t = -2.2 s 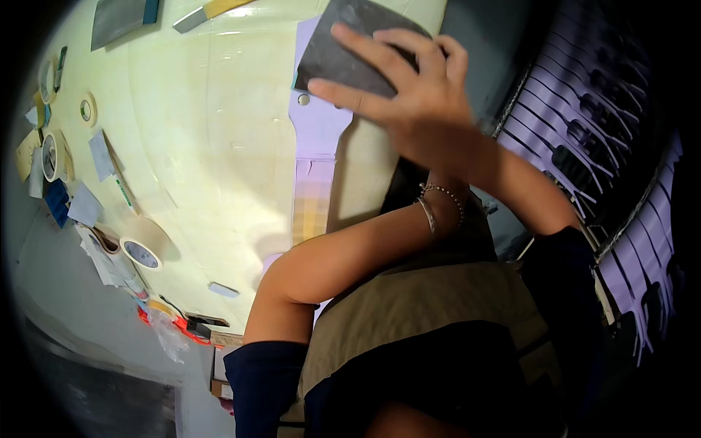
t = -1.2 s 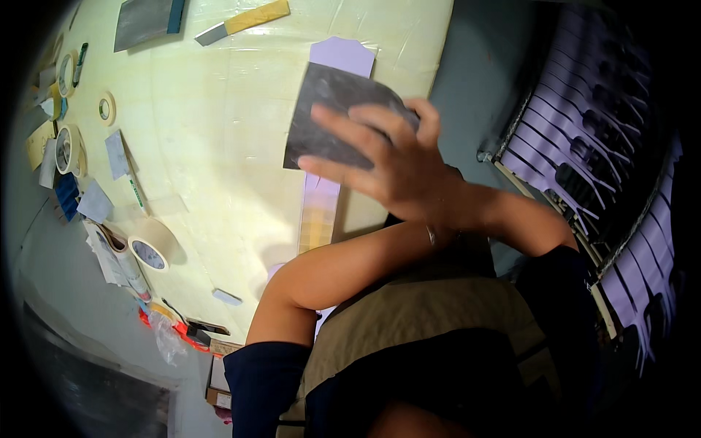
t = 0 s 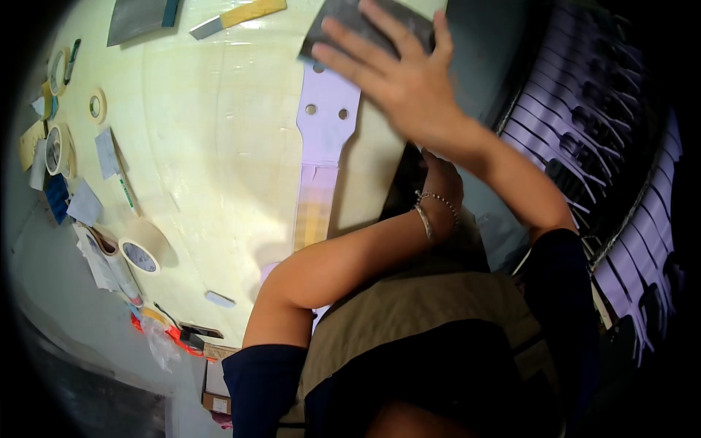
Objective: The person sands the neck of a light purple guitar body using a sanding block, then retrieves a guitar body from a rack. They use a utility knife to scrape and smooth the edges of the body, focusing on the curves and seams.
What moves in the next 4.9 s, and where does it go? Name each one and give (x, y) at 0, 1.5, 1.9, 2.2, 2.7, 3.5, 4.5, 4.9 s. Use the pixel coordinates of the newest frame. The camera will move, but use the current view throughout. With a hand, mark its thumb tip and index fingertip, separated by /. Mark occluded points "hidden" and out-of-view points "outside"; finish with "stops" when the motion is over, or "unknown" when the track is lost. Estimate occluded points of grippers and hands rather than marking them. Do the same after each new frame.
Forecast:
dark gray square sanding pad: (367, 33) (357, 114) (359, 82) (359, 71) (345, 128) (183, 72) stops
light purple ukulele: (313, 228) (313, 228) (313, 228) (313, 228) (313, 228) (307, 274) (448, 331) (439, 340)
left hand: (446, 178)/(441, 169) (456, 185)/(455, 170) (461, 189)/(461, 172) (457, 183)/(458, 164) (451, 185)/(449, 168) (410, 232)/(415, 208) (401, 321)/(404, 305) (403, 330)/(408, 308)
right hand: (368, 78)/(320, 61) (368, 131)/(332, 95) (369, 97)/(335, 62) (367, 86)/(332, 49) (343, 166)/(293, 142) (326, 271)/(268, 230) (604, 206)/(557, 185) (593, 205)/(543, 184)

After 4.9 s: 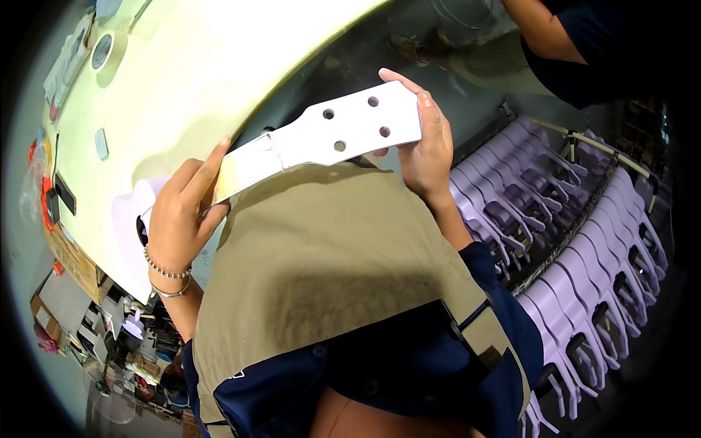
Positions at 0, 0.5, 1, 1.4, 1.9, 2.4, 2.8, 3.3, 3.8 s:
light purple ukulele: (230, 177) (202, 201) (193, 180) (75, 157) (292, 59) (344, 279) (328, 332) (321, 377) (333, 374)
left hand: (208, 208)/(225, 140) (199, 230)/(202, 160) (175, 194)/(185, 139) unknown
right hand: (430, 92)/(381, 74) (405, 94)/(363, 76) (457, 108)/(394, 61) (474, 120)/(420, 65) (333, 228)/(353, 221) (324, 276)/(357, 277) (328, 328)/(335, 331) (320, 366)/(315, 368) (327, 377)/(327, 375)

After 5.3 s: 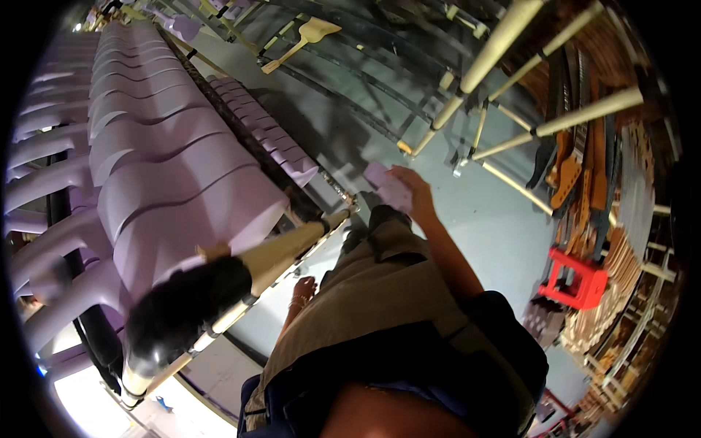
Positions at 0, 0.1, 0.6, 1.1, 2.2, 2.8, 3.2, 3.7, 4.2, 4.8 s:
light purple ukulele: (389, 188) (372, 178) (341, 172) (296, 185) hidden hidden hidden hidden hidden hidden
left hand: (316, 283)/(315, 288) (319, 287)/(319, 292) (386, 293)/(389, 297) (370, 287)/(373, 292) (377, 254)/(377, 256) (382, 258)/(385, 259) (387, 285)/(393, 284) (375, 319)/(381, 318) (319, 340)/(325, 337) (293, 358)/(302, 356)
right hand: (387, 196)/(390, 175) (373, 182)/(371, 164) (347, 175)/(335, 170) (296, 199)/(286, 201) (374, 202)/(378, 204) (370, 196)/(371, 186) (349, 238)/(347, 225) (329, 275)/(322, 263) (291, 314)/(285, 305) (255, 330)/(252, 318)

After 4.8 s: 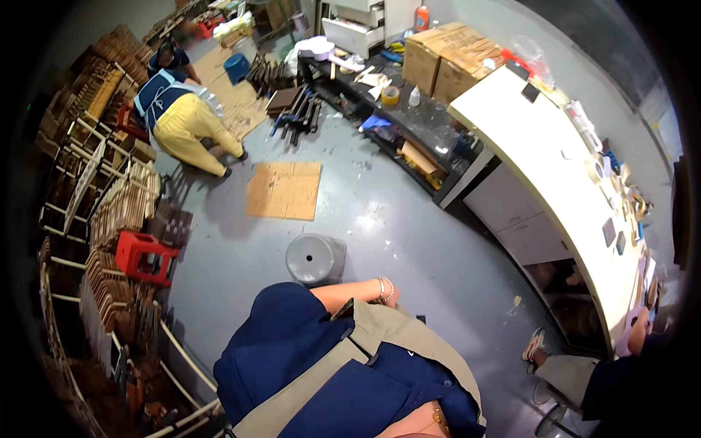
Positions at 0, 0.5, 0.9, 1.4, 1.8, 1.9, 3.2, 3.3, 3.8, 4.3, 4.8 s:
light purple ukulele: outside outside outside outside outside outside outside hidden (581, 347) (590, 229) (579, 208)
left hand: (391, 314)/(387, 301) (411, 299)/(399, 293) (456, 277)/(443, 267) (482, 244)/(481, 240) (497, 282)/(496, 280) (499, 293)/(496, 291) (497, 274)/(494, 271) (503, 282)/(499, 279) (590, 322)/(596, 335) (620, 195)/(618, 201) (615, 175)/(612, 180)
right hand: (435, 340)/(442, 340) (475, 329)/(478, 328) (481, 327)/(481, 329) (462, 331)/(453, 343) (481, 385)/(476, 391) (493, 419)/(493, 425) unknown

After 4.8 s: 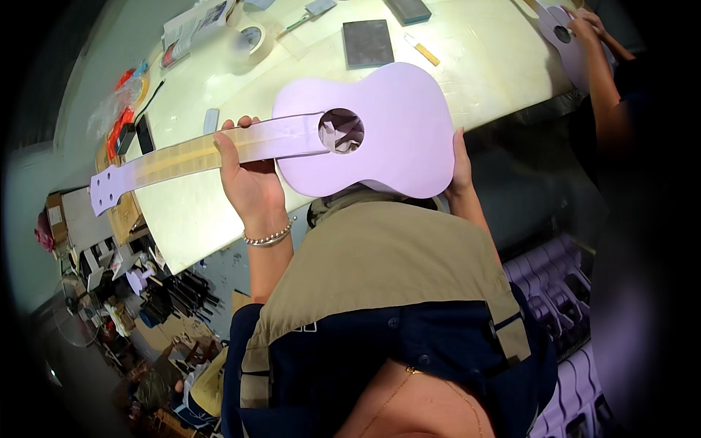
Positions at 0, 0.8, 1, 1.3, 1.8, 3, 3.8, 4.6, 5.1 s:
light purple ukulele: (296, 136) (267, 124) (256, 118) (260, 114) (274, 114) (305, 97) (278, 115) (247, 58) (251, 62)
yellow-handled utility knife: (422, 50) (422, 50) (422, 50) (422, 50) (422, 50) (422, 50) (422, 50) (430, 51) (335, 16)
left hand: (212, 136)/(229, 122) (184, 136)/(198, 119) (180, 134)/(192, 119) (186, 125)/(194, 111) (197, 120)/(203, 99) (276, 88)/(237, 45) (213, 120)/(195, 79) outside outside
right hand: (460, 127)/(425, 120) (444, 85)/(400, 84) (444, 76)/(398, 75) (451, 76)/(403, 76) (454, 85)/(409, 91) (400, 114)/(408, 86) (414, 104)/(422, 81) (427, 51)/(432, 48) (331, 18)/(310, 11)

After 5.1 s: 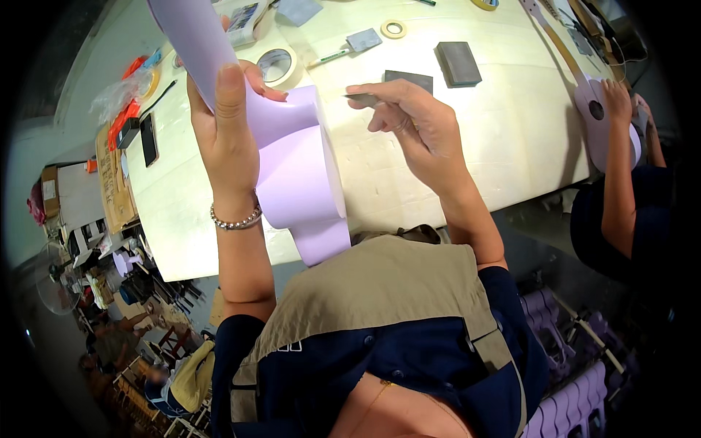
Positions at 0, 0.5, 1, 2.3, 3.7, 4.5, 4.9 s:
light purple ukulele: (272, 126) (264, 125) (264, 125) (268, 123) (269, 123) (266, 122) (255, 128)
yellow-handled utility knife: (383, 107) (335, 119) (336, 120) (340, 124) (341, 123) (384, 116) hidden
left hand: (225, 64)/(226, 28) (218, 75)/(221, 35) (220, 71)/(218, 37) (220, 69)/(232, 37) (223, 69)/(236, 39) (215, 73)/(219, 34) (200, 76)/(206, 44)
right hand: (378, 101)/(353, 86) (331, 133)/(313, 103) (336, 135)/(312, 108) (344, 132)/(316, 108) (342, 132)/(319, 106) (379, 126)/(368, 91) (442, 114)/(446, 101)

